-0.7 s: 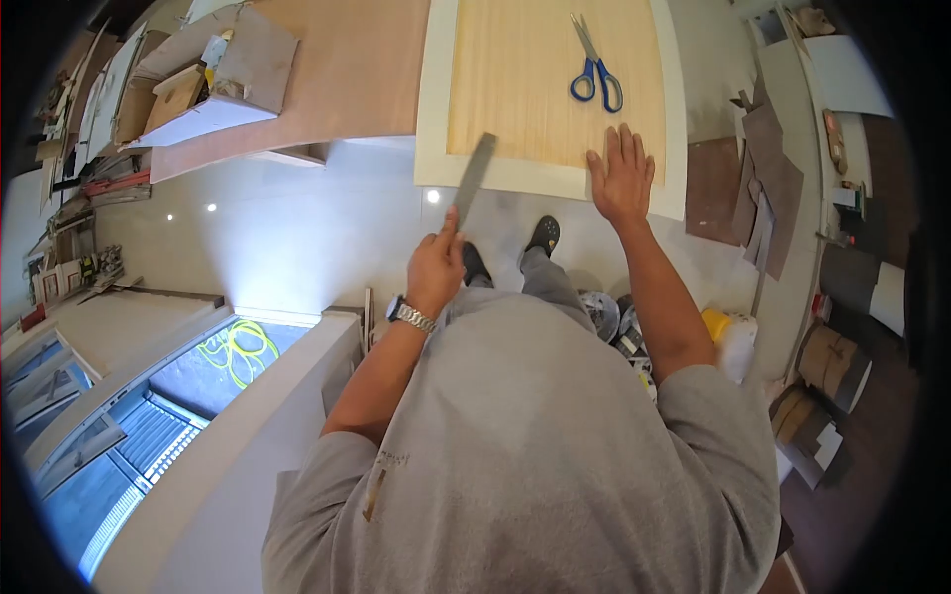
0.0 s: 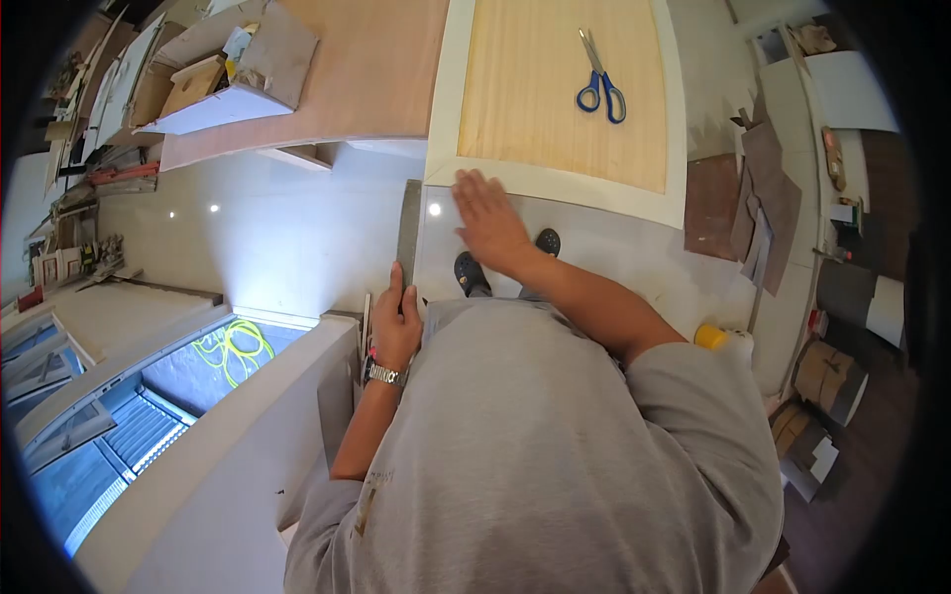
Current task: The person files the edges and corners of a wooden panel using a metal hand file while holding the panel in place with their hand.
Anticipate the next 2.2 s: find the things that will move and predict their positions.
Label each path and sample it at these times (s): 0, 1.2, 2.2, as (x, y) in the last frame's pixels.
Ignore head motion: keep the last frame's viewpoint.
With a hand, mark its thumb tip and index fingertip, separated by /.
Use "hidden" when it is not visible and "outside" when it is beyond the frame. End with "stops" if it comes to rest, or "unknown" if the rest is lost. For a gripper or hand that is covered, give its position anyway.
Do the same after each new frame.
left hand: (411, 290)/(397, 263) (407, 307)/(392, 282) (410, 305)/(395, 279)
right hand: (458, 230)/(453, 187) (458, 231)/(449, 186) (480, 216)/(487, 180)

